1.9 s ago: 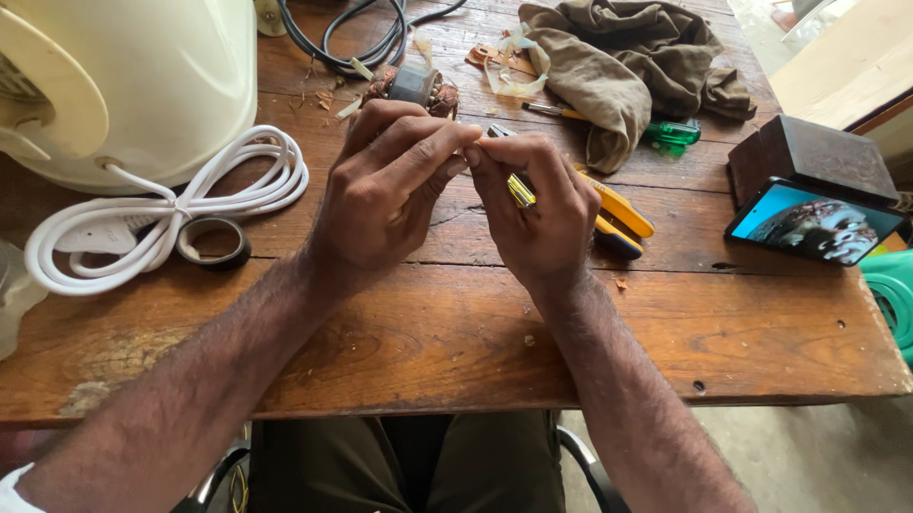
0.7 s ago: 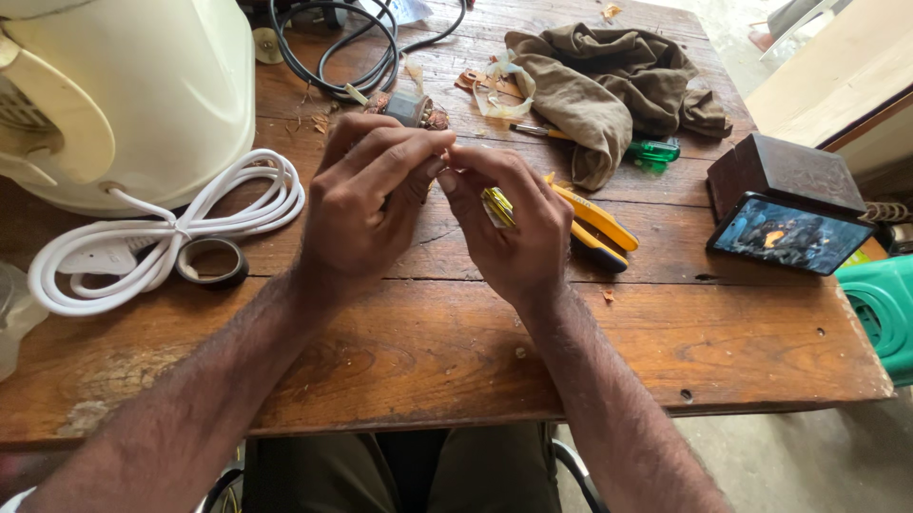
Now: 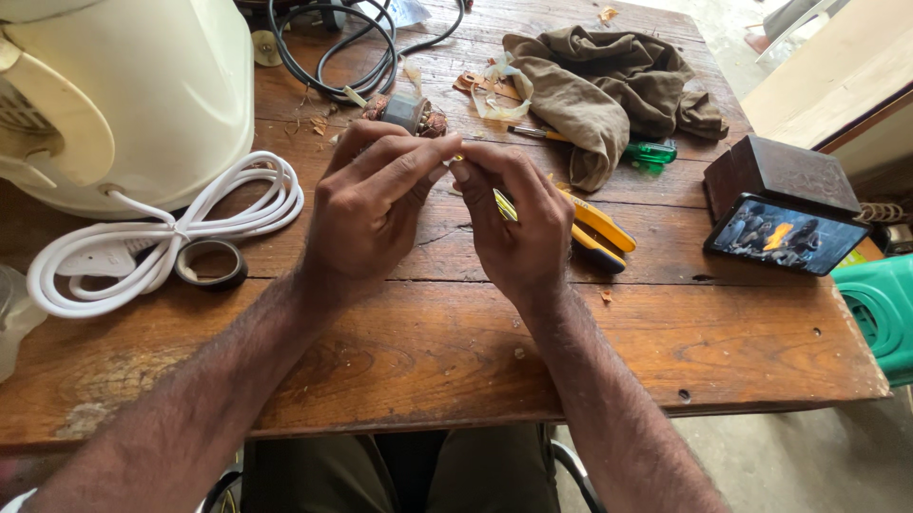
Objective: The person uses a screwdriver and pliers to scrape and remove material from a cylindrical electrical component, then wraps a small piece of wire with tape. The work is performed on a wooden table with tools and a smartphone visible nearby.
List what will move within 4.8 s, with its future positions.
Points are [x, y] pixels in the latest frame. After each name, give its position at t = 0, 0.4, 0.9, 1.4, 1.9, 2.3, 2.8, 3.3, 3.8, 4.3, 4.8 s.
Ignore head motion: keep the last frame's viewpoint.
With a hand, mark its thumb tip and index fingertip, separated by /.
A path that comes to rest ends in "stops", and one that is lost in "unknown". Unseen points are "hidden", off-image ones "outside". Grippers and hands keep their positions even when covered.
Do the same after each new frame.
left hand: [446, 167]/[457, 135] [448, 175]/[461, 141] [454, 178]/[456, 146] [455, 184]/[449, 154] [448, 179]/[444, 156] [448, 171]/[448, 152] [445, 171]/[447, 151] [446, 169]/[449, 145] [449, 169]/[447, 146] [442, 170]/[448, 146] [437, 168]/[445, 143]
right hand: [455, 167]/[465, 148] [458, 167]/[470, 154] [461, 167]/[473, 147] [459, 174]/[470, 155] [452, 178]/[463, 160] [445, 180]/[464, 161] [450, 176]/[460, 149] [459, 173]/[467, 144] [461, 174]/[469, 149] [457, 181]/[459, 157] [455, 183]/[450, 165]

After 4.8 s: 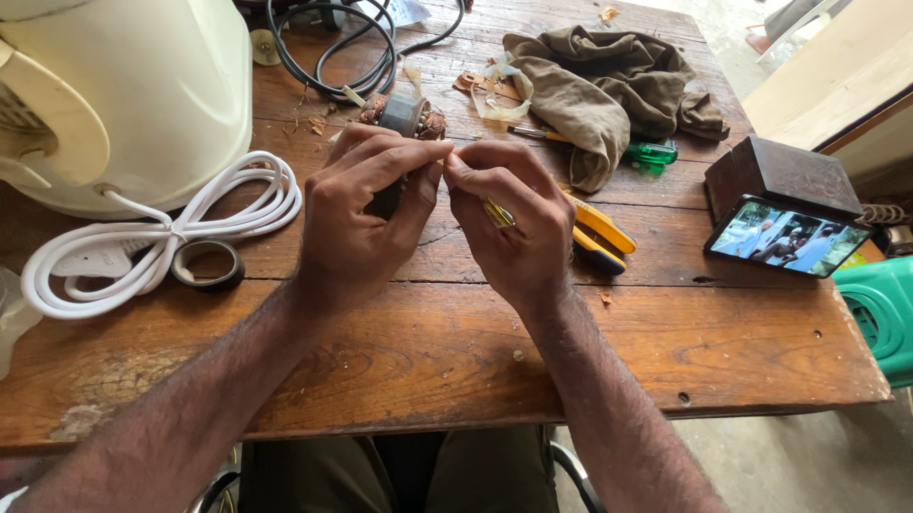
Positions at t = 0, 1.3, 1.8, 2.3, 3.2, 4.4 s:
small piece of translucent tape: [445, 160] [441, 157] [448, 171] hidden hidden [463, 154]
left hand: [436, 168]/[444, 144] [432, 176]/[429, 161] [450, 180]/[453, 160] [457, 179]/[465, 160] [458, 175]/[467, 163] [455, 176]/[464, 152]
right hand: [454, 183]/[449, 165] [449, 173]/[458, 149] [448, 182]/[472, 166] [456, 174]/[481, 164] [461, 173]/[482, 170] [457, 174]/[477, 163]

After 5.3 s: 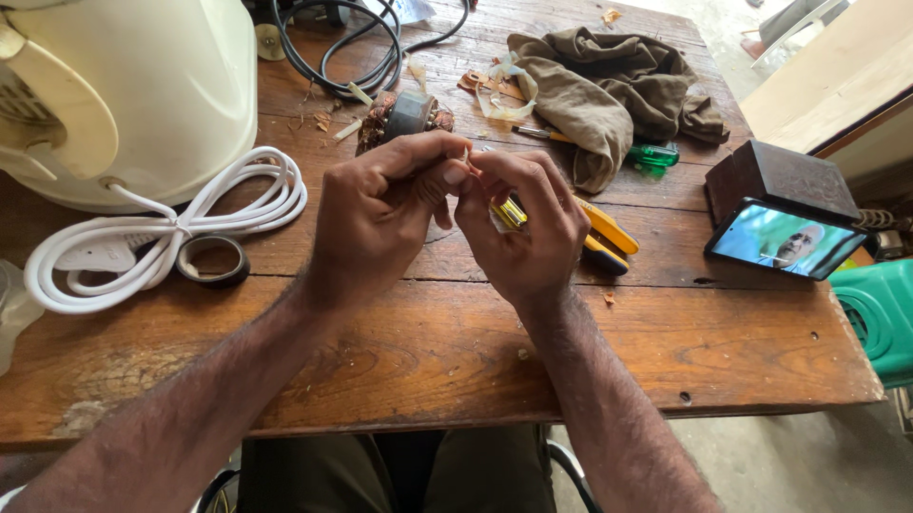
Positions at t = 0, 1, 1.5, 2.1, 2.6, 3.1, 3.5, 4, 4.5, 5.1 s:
small piece of translucent tape: [466, 155] [456, 155] [460, 147] [478, 151] [486, 171] [487, 158] [485, 152] [452, 155] [450, 166] [452, 168]
left hand: [459, 176]/[467, 145] [450, 164]/[459, 121] [448, 168]/[452, 117] [461, 183]/[469, 153] [465, 191]/[478, 159] [469, 186]/[480, 148] [466, 178]/[469, 146] [453, 175]/[444, 149] stops
right hand: [467, 181]/[479, 157] [468, 168]/[476, 158] [471, 178]/[463, 165] [479, 167]/[478, 158] [488, 179]/[488, 166] [496, 168]/[498, 158] [501, 162]/[498, 151] [449, 184]/[457, 149] [455, 182]/[463, 162] [455, 179]/[467, 169]

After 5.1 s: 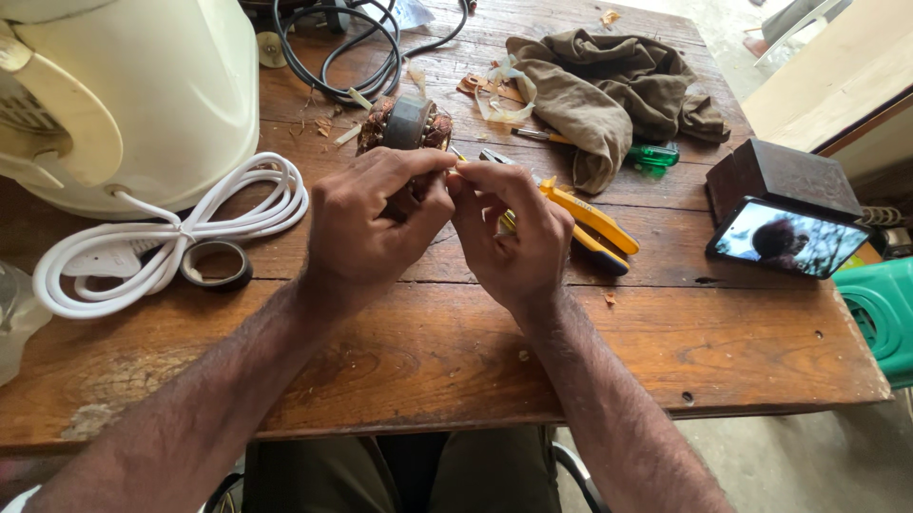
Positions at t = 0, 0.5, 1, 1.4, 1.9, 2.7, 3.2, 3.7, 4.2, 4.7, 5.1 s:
small piece of translucent tape: [451, 171] [442, 165] [454, 157] [475, 158] [463, 167] [452, 165] [467, 157] [479, 155] [472, 136] hidden hidden
left hand: [442, 183]/[445, 155] [429, 163]/[434, 146] [438, 167]/[446, 144] [456, 179]/[467, 151] [457, 186]/[462, 158] [446, 173]/[449, 148] [448, 164]/[445, 146] [438, 163]/[437, 153] [449, 168]/[444, 147] [420, 156]/[422, 149] unknown
right hand: [454, 182]/[466, 171] [453, 197]/[454, 158] [459, 179]/[465, 145] [471, 166]/[478, 135] [467, 178]/[472, 153] [456, 188]/[461, 157] [467, 173]/[474, 135] [488, 161]/[486, 132] [483, 141]/[467, 133] [452, 156]/[456, 132] [454, 157]/[460, 151]

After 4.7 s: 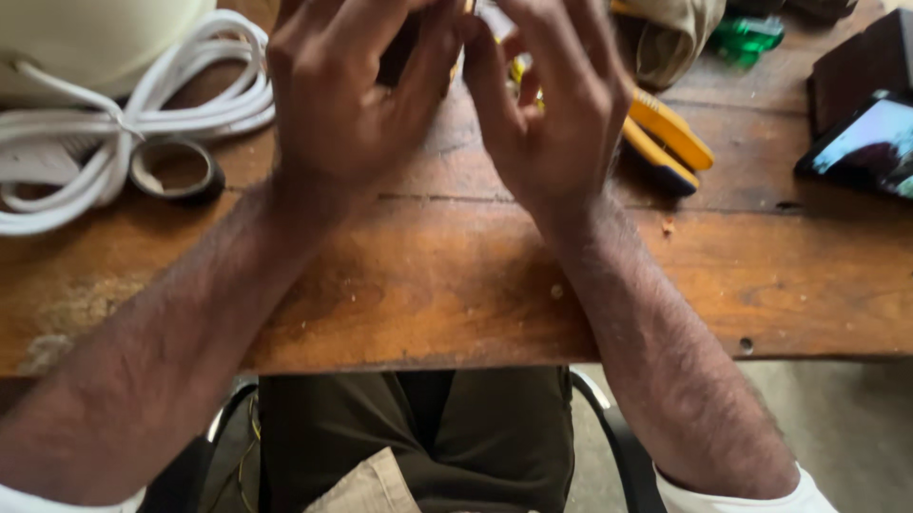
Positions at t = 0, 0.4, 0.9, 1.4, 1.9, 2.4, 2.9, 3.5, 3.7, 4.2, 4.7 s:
right hand: [479, 24]/outside [482, 26]/[491, 17] [486, 14]/outside [491, 6]/[505, 0] [485, 27]/outside [479, 23]/outside [483, 19]/outside [488, 8]/outside [490, 8]/outside [493, 13]/outside [495, 21]/outside

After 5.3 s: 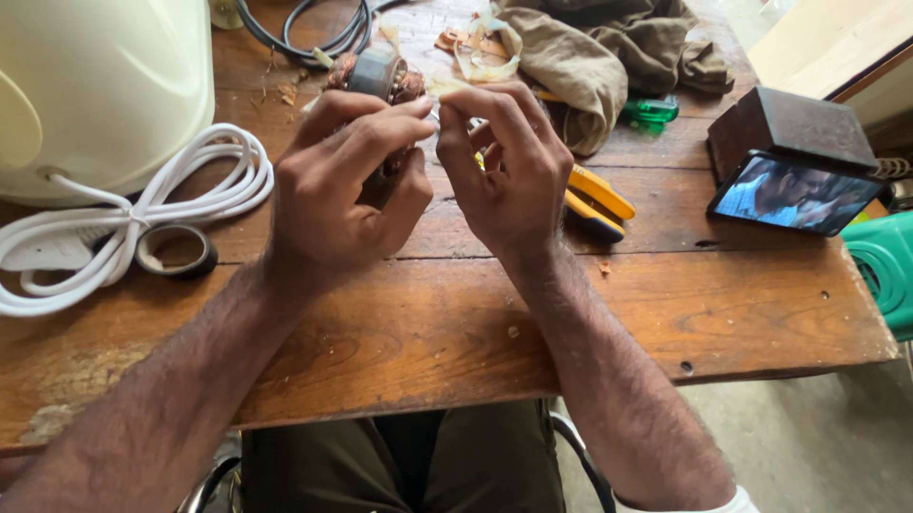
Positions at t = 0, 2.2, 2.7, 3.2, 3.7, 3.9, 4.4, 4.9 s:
copper-wound motor stator: [375, 78] [380, 100] [377, 75] [379, 95] [376, 98] [376, 97] [378, 93] [371, 106]
small piece of translucent tape: [445, 87] [470, 114] [474, 96] [425, 114] [434, 109] [436, 106] [425, 110] [540, 46]
left hand: [421, 150]/[426, 124] [436, 183]/[444, 173] [420, 158]/[420, 129] [422, 149]/[407, 123] [420, 142]/[411, 125] [402, 147]/[394, 135] [415, 139]/[406, 122] [404, 127]/[358, 64]
right hand: [448, 110]/[452, 96] [443, 132]/[452, 120] [469, 123]/[475, 111] [425, 139]/[431, 121] [431, 132]/[437, 122] [435, 133]/[440, 123] [423, 138]/[430, 123] [503, 100]/[514, 69]

